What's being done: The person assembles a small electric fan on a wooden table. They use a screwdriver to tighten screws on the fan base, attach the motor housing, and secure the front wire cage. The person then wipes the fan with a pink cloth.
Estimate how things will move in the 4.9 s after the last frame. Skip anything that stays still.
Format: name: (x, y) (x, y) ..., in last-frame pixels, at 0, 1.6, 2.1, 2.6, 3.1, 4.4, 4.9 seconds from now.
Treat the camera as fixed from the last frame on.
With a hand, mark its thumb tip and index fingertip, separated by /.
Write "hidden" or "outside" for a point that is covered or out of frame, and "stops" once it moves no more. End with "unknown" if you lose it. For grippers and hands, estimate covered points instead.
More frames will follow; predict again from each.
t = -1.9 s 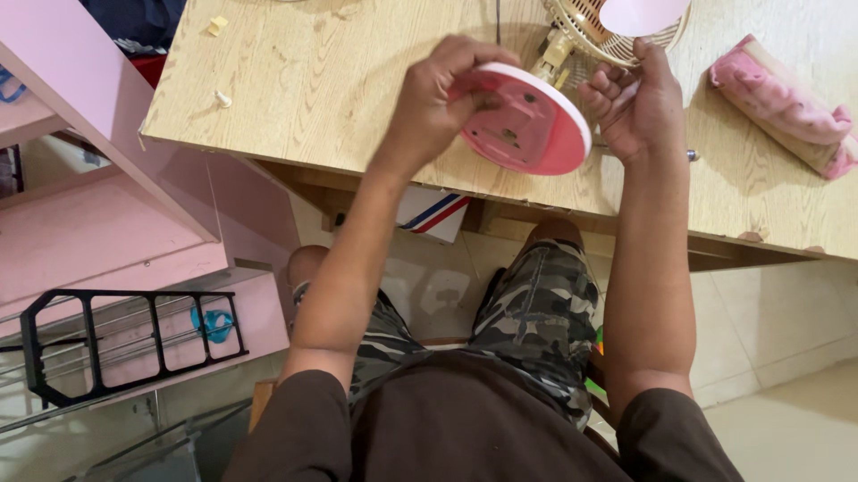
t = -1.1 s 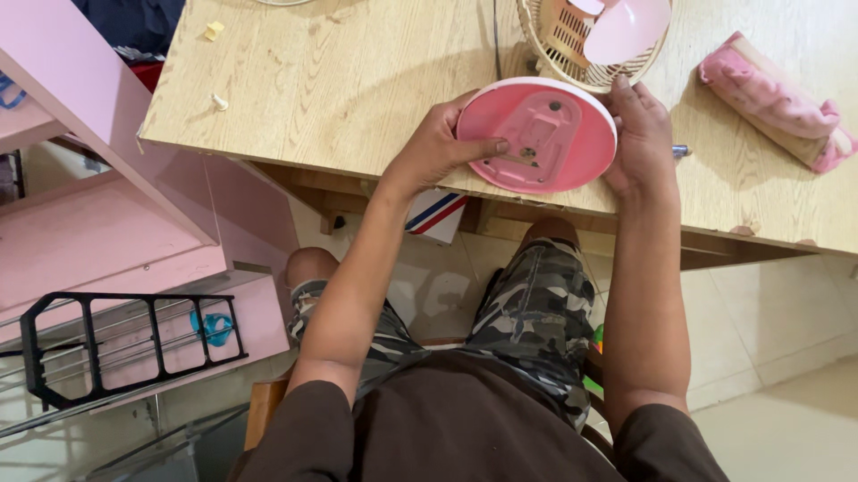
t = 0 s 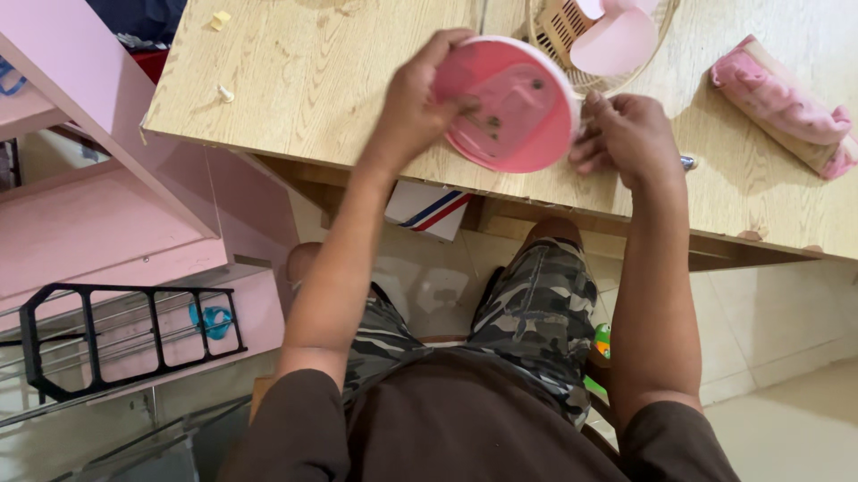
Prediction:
small pink and cream electric fan: (556, 60) (512, 17) (512, 20) (520, 36) (517, 43) (525, 36) (521, 37)
left hand: (485, 97)/(488, 46) (478, 66)/(504, 45) (443, 115)/(463, 104) (436, 110)/(436, 106) (441, 119)/(460, 112) (412, 67)/outside (428, 92)/(398, 21)

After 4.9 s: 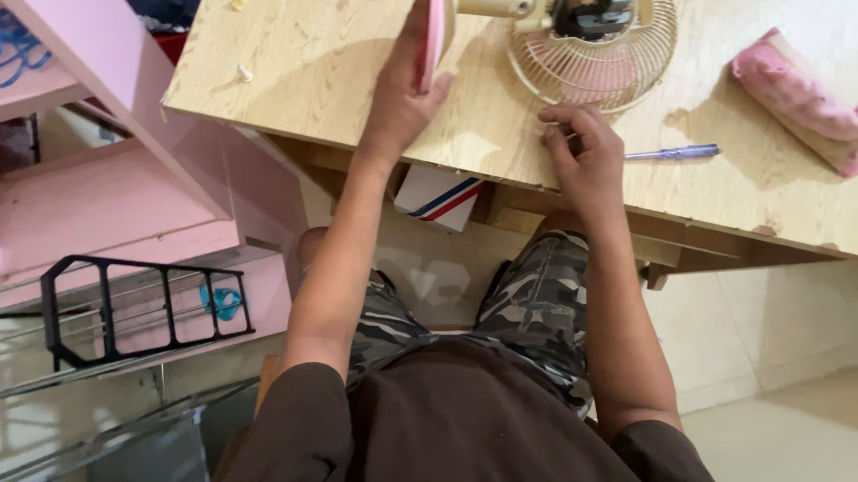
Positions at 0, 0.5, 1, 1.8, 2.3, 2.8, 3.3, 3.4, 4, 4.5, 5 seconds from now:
left hand: (450, 77)/(424, 4) (407, 75)/(385, 8) outside outside outside outside outside outside (595, 16)/outside (575, 48)/outside (576, 46)/outside
right hand: (551, 130)/(546, 116) (535, 89)/(528, 83) outside unknown

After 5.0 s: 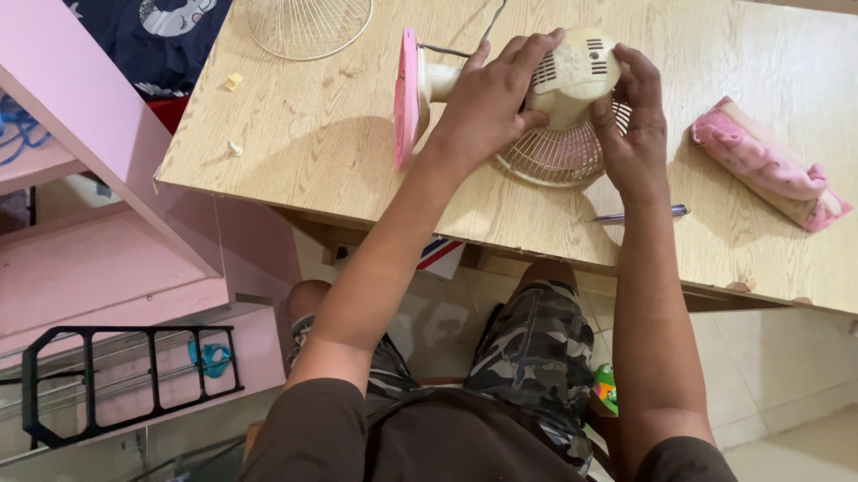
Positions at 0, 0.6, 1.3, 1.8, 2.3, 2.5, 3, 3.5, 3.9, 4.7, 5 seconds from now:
small pink and cream electric fan: (512, 110) (507, 131) stops
cream vented motor housing: (570, 76) (561, 105) (557, 117) (560, 110) (553, 113) (555, 114) (561, 119) (560, 117) (561, 112) stops
clear blue screwdriver: (622, 217) (622, 217) (622, 217) (622, 217) (622, 217) (622, 217) (622, 217) (622, 217) (643, 212) (719, 216) (694, 191)
left hand: (546, 119)/(558, 31) (525, 155)/(553, 62) (519, 165)/(547, 67) (505, 129)/(547, 56) (513, 140)/(539, 63) (524, 142)/(538, 69) (535, 140)/(539, 70) (529, 136)/(553, 85) (526, 121)/(546, 84) (604, 233)/(618, 192) (614, 200)/(611, 168)
right hand: (585, 97)/(619, 50) (574, 149)/(609, 87) (565, 170)/(598, 91) (550, 176)/(610, 63) (542, 165)/(574, 86) (541, 166)/(574, 90) (562, 151)/(600, 84) (577, 166)/(617, 99) (666, 217)/(667, 195) (755, 223)/(753, 209) (715, 181)/(730, 163)

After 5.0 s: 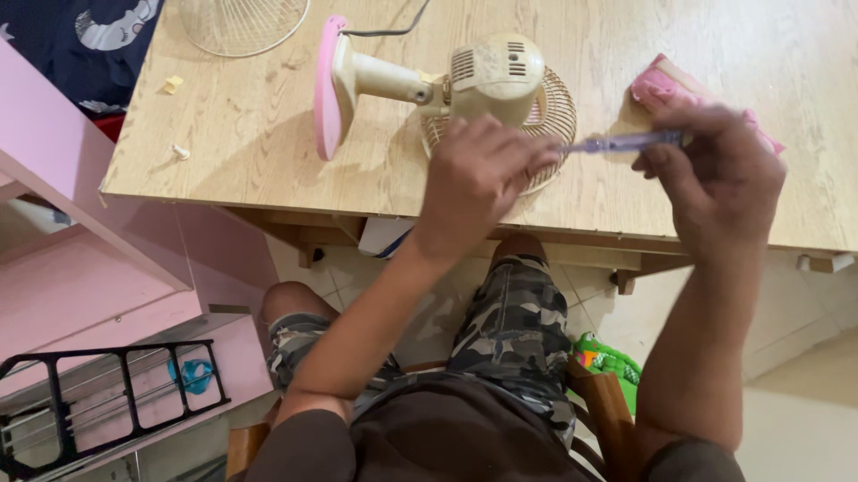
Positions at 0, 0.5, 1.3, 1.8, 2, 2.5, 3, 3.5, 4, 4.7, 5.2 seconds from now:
cream vented motor housing: (496, 78) (510, 78) (514, 85) (513, 81) (510, 82) stops
clear blue screwdriver: (619, 142) outside hidden hidden outside outside hidden hidden hidden hidden hidden
left hand: (560, 167)/(555, 134) (521, 78)/(520, 25) (526, 99)/(513, 51) (523, 98)/(515, 55) (521, 99)/(511, 46) (521, 98)/(512, 58) stops
right hand: (652, 136)/(663, 116) outside outside outside outside outside outside outside outside outside outside

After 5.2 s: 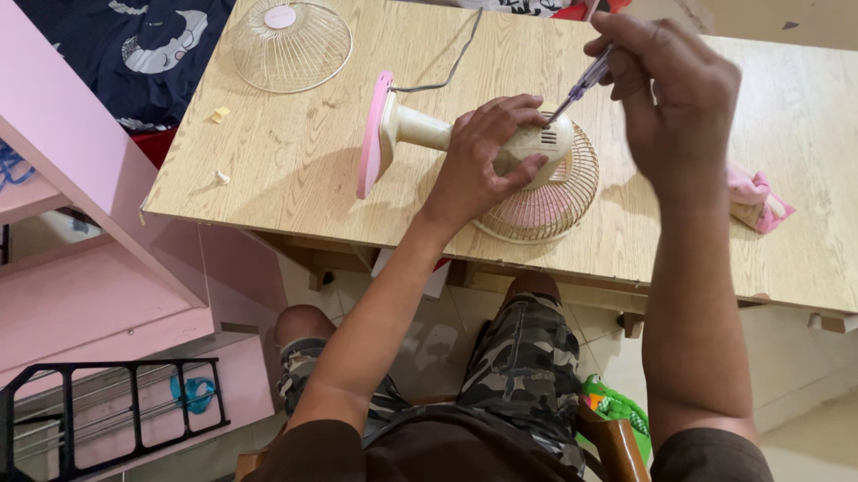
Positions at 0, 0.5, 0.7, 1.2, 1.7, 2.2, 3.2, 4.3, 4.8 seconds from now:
left hand: (545, 159)/(540, 123) (545, 154)/(540, 121) (547, 156)/(541, 119) (543, 156)/(540, 121) (584, 113)/(569, 77) (590, 78)/(589, 49) (594, 80)/(582, 52) (586, 88)/(573, 64) (587, 84)/(570, 70)
right hand: (612, 50)/(606, 32) (603, 64)/(594, 22) (609, 57)/(598, 25) (604, 46)/(599, 47) (580, 49)/(608, 54) (590, 47)/(619, 43) (587, 62)/(619, 43) (575, 76)/(600, 47) (571, 77)/(593, 37)

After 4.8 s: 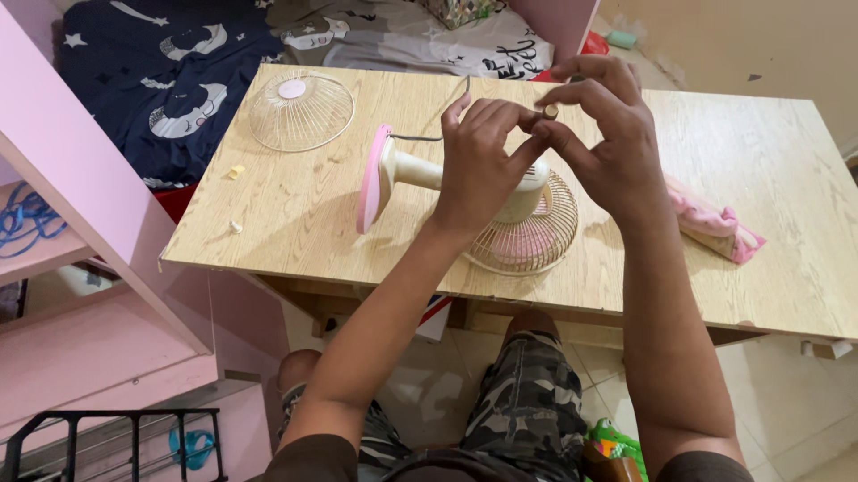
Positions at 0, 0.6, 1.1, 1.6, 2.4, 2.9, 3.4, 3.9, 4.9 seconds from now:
left hand: (550, 135)/(535, 123) (551, 137)/(535, 130) (547, 122)/(538, 109) (549, 130)/(539, 112) (545, 136)/(538, 116) (542, 138)/(537, 126) (534, 143)/(535, 126) (535, 144)/(534, 129) (544, 135)/(532, 125)
right hand: (534, 129)/(549, 98) (534, 126)/(560, 106) (546, 95)/(551, 74) (550, 98)/(554, 80) (550, 103)/(562, 86) (548, 106)/(563, 92) (546, 98)/(571, 87) (546, 104)/(559, 89) (546, 97)/(543, 83)

